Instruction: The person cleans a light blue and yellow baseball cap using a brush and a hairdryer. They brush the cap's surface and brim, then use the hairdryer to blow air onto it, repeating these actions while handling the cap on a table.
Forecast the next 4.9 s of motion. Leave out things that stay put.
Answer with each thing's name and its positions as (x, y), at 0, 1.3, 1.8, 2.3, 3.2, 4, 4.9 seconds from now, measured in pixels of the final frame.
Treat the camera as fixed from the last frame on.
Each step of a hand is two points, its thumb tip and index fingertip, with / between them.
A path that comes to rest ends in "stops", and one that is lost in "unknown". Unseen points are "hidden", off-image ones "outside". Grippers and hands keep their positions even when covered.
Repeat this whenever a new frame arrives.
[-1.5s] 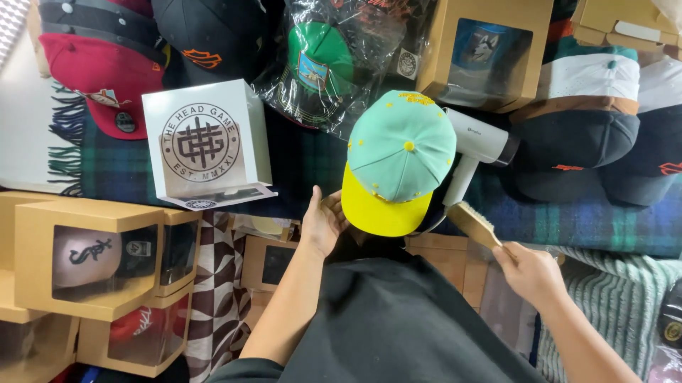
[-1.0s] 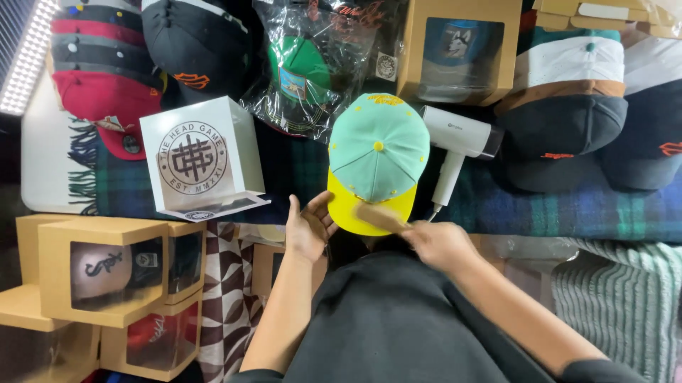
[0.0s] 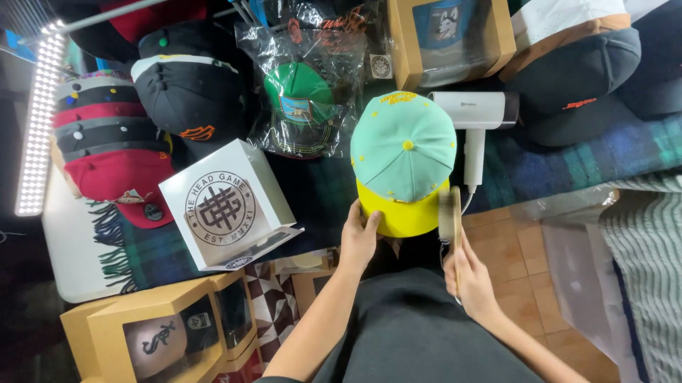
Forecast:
wooden brush: (453, 232) (444, 89) (473, 144) (418, 80) (368, 89) (431, 106) (365, 210)
left hand: (377, 210)/(362, 197) (375, 215)/(361, 207) (378, 221)/(364, 213) (378, 222)/(366, 213) (372, 233)/(374, 222) (357, 201)/(370, 193) (333, 201)/(368, 197)
right hand: (461, 250)/(459, 228) (470, 108)/(459, 86) (481, 147)/(474, 140) (443, 86)/(425, 70) (360, 90)/(370, 84) (458, 124)/(452, 111) (392, 224)/(372, 213)

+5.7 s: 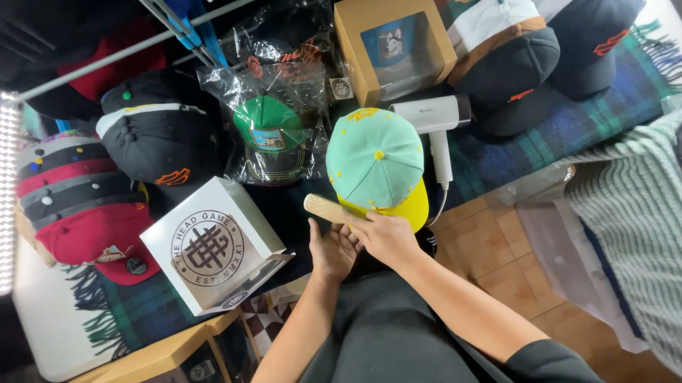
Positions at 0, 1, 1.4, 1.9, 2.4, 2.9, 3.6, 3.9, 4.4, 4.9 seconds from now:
wooden brush: (338, 214) (442, 244) (420, 133) (405, 147) (342, 186) (384, 109) (339, 212) (469, 226) (466, 192) (438, 224)
left hand: (309, 217)/(349, 211) (326, 215)/(346, 217) (325, 220)/(343, 219) (328, 222)/(343, 219) (330, 226)/(347, 219) (328, 226)/(347, 219) (315, 216)/(350, 209) (318, 220)/(352, 210) (319, 220)/(348, 211) (331, 216)/(358, 207)
right hand: (351, 229)/(354, 225) (447, 276)/(451, 251) (421, 167)/(432, 138) (426, 174)/(419, 165) (366, 184)/(358, 181) (408, 127)/(398, 112) (357, 229)/(345, 218) (483, 250)/(477, 247) (472, 220)/(476, 200) (440, 252)/(450, 225)

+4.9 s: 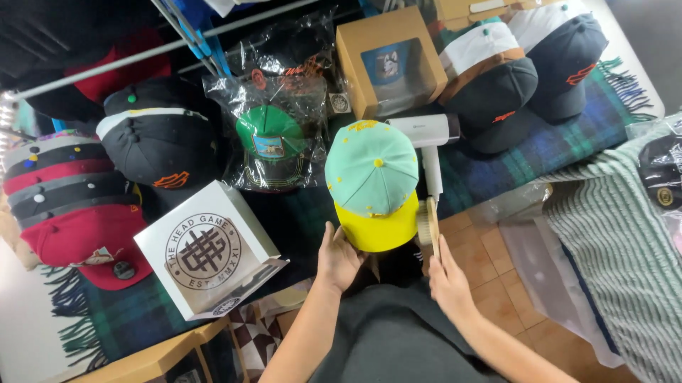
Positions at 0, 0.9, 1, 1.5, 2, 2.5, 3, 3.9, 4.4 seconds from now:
wooden brush: (432, 232) (408, 229) (455, 214) (329, 214) (424, 242) (387, 109) (361, 114) (462, 167) (472, 171)
left hand: (329, 222)/(354, 215) (320, 229)/(356, 224) (321, 231)/(356, 225) (320, 229)/(358, 223) (315, 232)/(350, 223) (313, 235)/(345, 223) (312, 240)/(344, 226) (363, 239)/(366, 238) (337, 167)/(324, 151)
right hand: (433, 259)/(442, 234) (440, 233)/(420, 234) (487, 230)/(463, 225) (345, 237)/(326, 214) (443, 263)/(433, 251) (409, 127)/(397, 117) (390, 120)/(380, 108) (470, 179)/(469, 185) (411, 150)/(404, 121)

